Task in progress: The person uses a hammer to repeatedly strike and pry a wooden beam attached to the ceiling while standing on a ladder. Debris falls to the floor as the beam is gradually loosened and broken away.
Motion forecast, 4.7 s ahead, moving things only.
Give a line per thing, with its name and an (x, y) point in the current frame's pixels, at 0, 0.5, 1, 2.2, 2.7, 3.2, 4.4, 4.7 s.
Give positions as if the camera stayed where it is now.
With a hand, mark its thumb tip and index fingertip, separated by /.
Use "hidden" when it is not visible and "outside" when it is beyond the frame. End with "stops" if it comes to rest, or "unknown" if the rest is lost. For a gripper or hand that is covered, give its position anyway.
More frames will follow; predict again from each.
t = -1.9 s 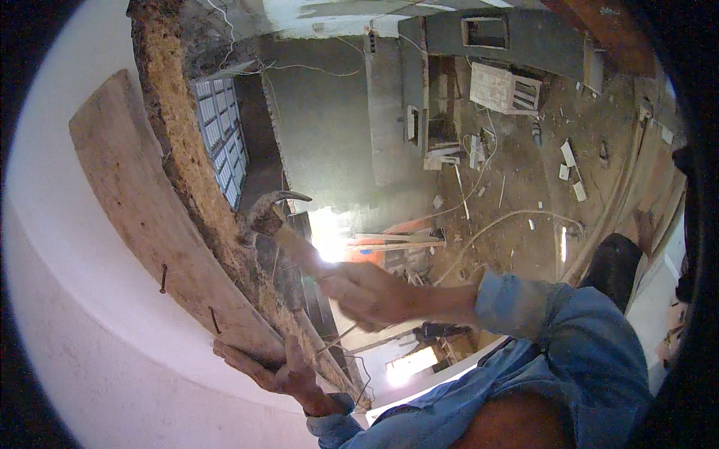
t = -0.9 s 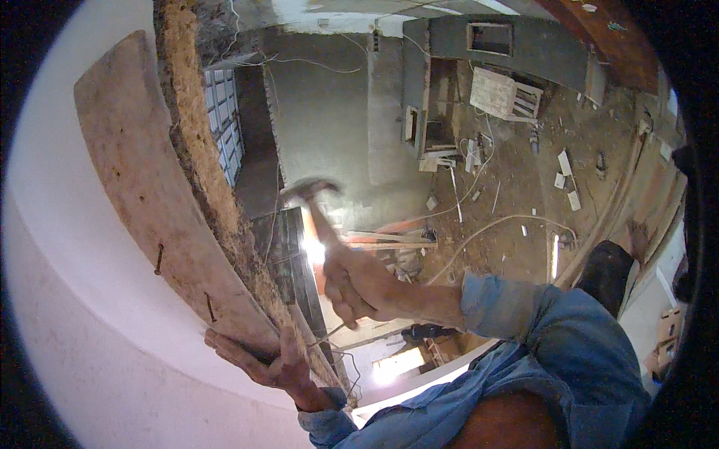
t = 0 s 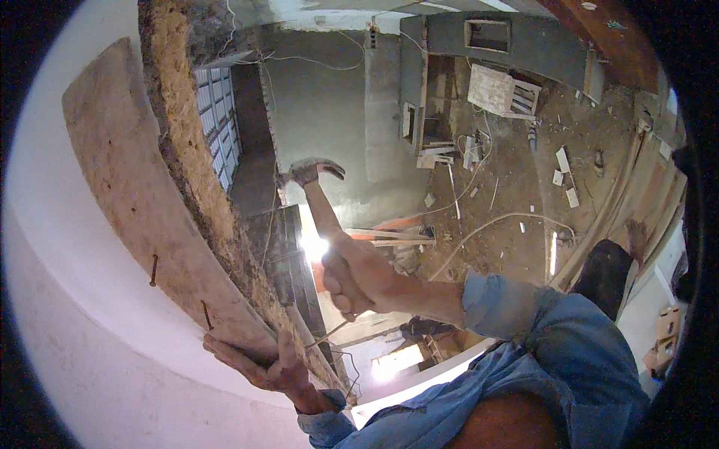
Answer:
claw hammer with wooden handle: (322, 213) (347, 220) (312, 234) (298, 236) (293, 251) (286, 248) (288, 242) (289, 238)
wooden plank with two nails: (149, 219) (148, 273) (138, 240) (144, 234) (143, 240) (145, 237) (159, 223) (162, 216)
right hand: (332, 240)/(332, 278) (369, 236)/(372, 261) (343, 252)/(339, 276) (324, 253)/(328, 284) (330, 267)/(328, 296) (330, 279)/(320, 289) (327, 287)/(313, 292) (328, 274)/(327, 297)

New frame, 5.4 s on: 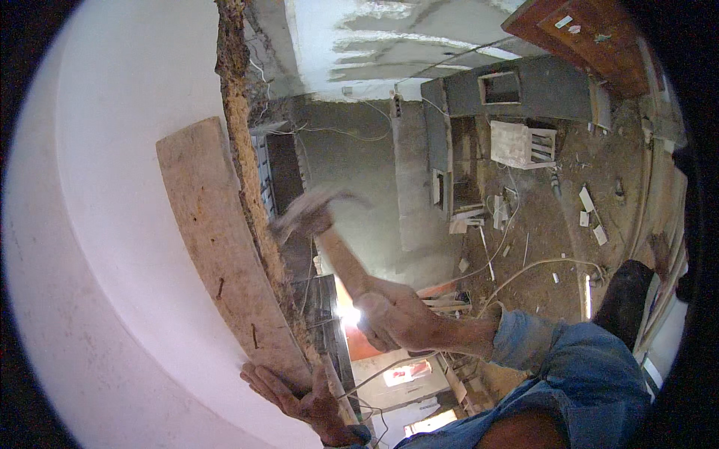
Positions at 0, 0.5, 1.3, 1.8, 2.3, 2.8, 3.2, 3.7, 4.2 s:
claw hammer with wooden handle: (336, 253) (324, 250) (365, 185) (371, 188) (326, 194) (326, 192) (368, 172) (351, 196) (375, 274)
wooden plank with two nails: (217, 252) (222, 246) (227, 243) (230, 242) (231, 244) (235, 240) (237, 237) (237, 233) (238, 248)
right hand: (360, 300)/(345, 309) (351, 297)/(334, 300) (357, 260)/(345, 278) (358, 268)/(344, 283) (351, 241)/(339, 258) (351, 239)/(343, 261) (358, 245)/(348, 269) (358, 253)/(348, 263) (387, 318)/(380, 320)

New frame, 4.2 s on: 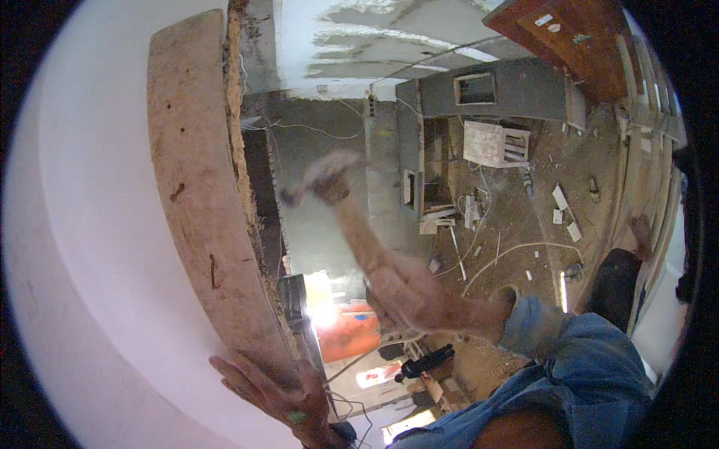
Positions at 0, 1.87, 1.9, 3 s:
claw hammer with wooden handle: (355, 227) (328, 336) (335, 330) (334, 311)
wooden plank with two nails: (204, 204) (182, 246) stops
left hand: (299, 357)/(230, 351) (298, 379)/(231, 377) stops
right hand: (371, 275)/(361, 283) (358, 369)/(351, 370) (361, 367)/(351, 368) (358, 350)/(351, 352)

